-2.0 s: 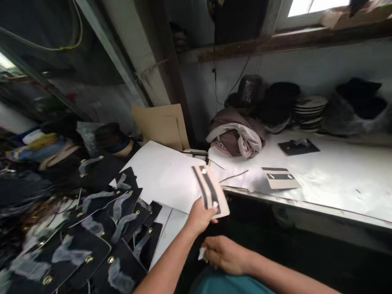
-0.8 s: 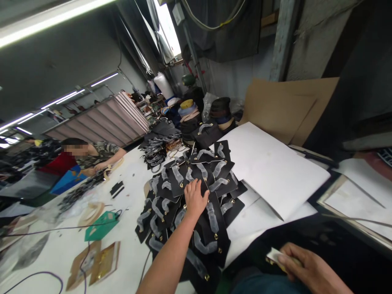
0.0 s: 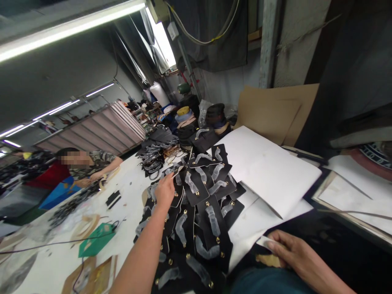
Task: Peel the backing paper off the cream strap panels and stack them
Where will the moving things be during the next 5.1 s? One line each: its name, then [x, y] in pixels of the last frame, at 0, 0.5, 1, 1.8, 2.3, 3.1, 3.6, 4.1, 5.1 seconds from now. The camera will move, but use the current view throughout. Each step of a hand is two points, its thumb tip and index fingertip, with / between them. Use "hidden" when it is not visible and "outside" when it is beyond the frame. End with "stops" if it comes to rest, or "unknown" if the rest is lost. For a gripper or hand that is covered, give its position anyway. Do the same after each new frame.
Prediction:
cream panel with black stripes: [175, 178] [272, 212] [319, 230] [309, 238] [287, 238] [283, 240] [287, 242] [318, 233] hidden
short strip of backing paper: [265, 245] [271, 232] [317, 273] [356, 270] [307, 225] [309, 241] [324, 253] [338, 265] [304, 258]
left hand: [172, 179]/[174, 174] [242, 208]/[241, 202] [305, 237]/[297, 228] [293, 248]/[279, 229] [289, 205]/[287, 203] [289, 212]/[292, 212] [292, 211]/[291, 214] [327, 207]/[320, 201] [215, 194]/[208, 183]
right hand: [267, 240]/[273, 256] [275, 230]/[283, 244] [302, 240]/[315, 257] [359, 234]/[353, 248] [308, 222]/[307, 233] [292, 216]/[298, 227] [294, 220]/[298, 231] [350, 279]/[344, 278] [303, 255]/[312, 273]

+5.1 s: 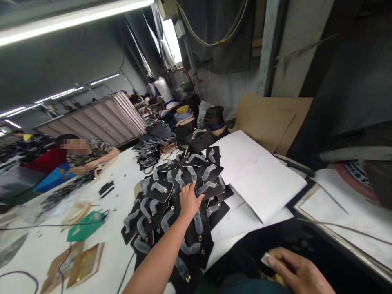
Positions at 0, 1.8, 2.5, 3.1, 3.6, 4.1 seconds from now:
cream panel with black stripes: hidden hidden [274, 215] [288, 241] [265, 281] outside
short strip of backing paper: [267, 260] [235, 222] [266, 238] hidden hidden hidden
right hand: [266, 257]/[272, 274] [234, 218]/[241, 230] [263, 231]/[265, 244] [304, 280]/[296, 283] [274, 293]/[269, 285] outside

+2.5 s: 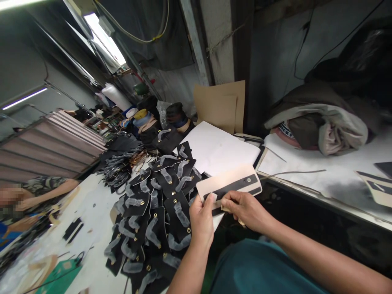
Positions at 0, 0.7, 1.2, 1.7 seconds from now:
cream panel with black stripes: [229, 187] [243, 202] [237, 241] outside
left hand: [213, 194]/[210, 188] [231, 209]/[226, 201] [226, 290]/[228, 275] outside
right hand: [222, 202]/[227, 212] [255, 226]/[255, 231] [245, 247]/[243, 243] outside

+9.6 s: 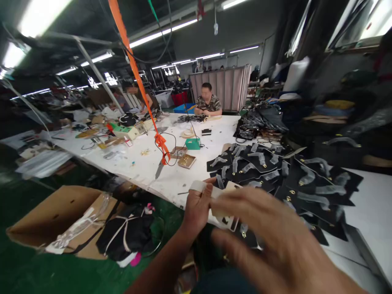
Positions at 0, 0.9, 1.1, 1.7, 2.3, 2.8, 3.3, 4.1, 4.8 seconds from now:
long strip of paper-backed tape: [201, 188] [230, 198] [241, 193] [255, 205] [248, 199] [244, 200] [246, 200] [240, 204] [244, 204]
left hand: [211, 182]/[215, 179] [187, 190]/[187, 187] [186, 191]/[187, 188] [244, 215]/[242, 190] [239, 208]/[238, 187] [234, 202]/[244, 196] [235, 199]/[246, 193] [239, 200]/[240, 207] [240, 203]/[242, 203]
right hand: [228, 249]/[211, 210] [275, 206]/[270, 210] [286, 202]/[280, 209] [268, 187]/[262, 206] [254, 193]/[255, 204] [251, 197]/[245, 202] [249, 201]/[248, 213] [241, 205]/[240, 214] [246, 204]/[249, 207]

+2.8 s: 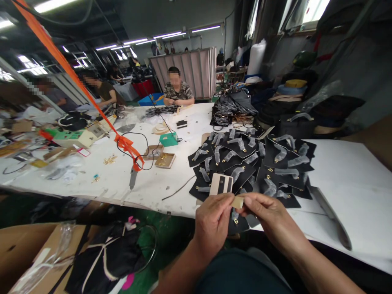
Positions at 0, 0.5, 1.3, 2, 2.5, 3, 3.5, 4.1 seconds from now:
cream panel with black stripes: [221, 187] [221, 187] [221, 187] [221, 187] [221, 187] [221, 193] [234, 199] [314, 217]
long strip of paper-backed tape: [238, 203] [239, 202] [233, 207] [237, 204] [247, 197] [258, 192] [254, 199] [312, 212]
left hand: [227, 206]/[237, 198] [227, 204]/[238, 194] [232, 204]/[234, 210] [233, 205]/[234, 202] [248, 204]/[248, 207] [219, 186]/[209, 177] [231, 188]/[233, 190] [306, 209]/[302, 211]
right hand: [245, 198]/[238, 203] [244, 203]/[244, 216] [235, 210]/[236, 218] [240, 205]/[243, 206] [247, 196]/[246, 190] [259, 188]/[262, 203] [256, 195]/[255, 203] [315, 209]/[313, 216]

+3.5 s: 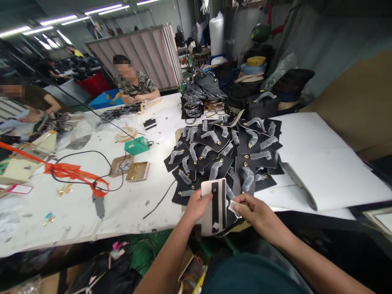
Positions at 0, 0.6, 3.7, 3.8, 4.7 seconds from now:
cream panel with black stripes: [216, 207] [298, 220] hidden hidden hidden
long strip of paper-backed tape: [234, 207] [289, 208] outside outside [344, 245]
left hand: [211, 194]/[214, 194] [283, 210]/[279, 208] [358, 269]/[342, 264] [302, 233]/[296, 231] [262, 167]/[256, 163]
right hand: [235, 204]/[235, 209] [291, 206]/[290, 211] outside outside/[390, 276] [353, 217]/[330, 225]

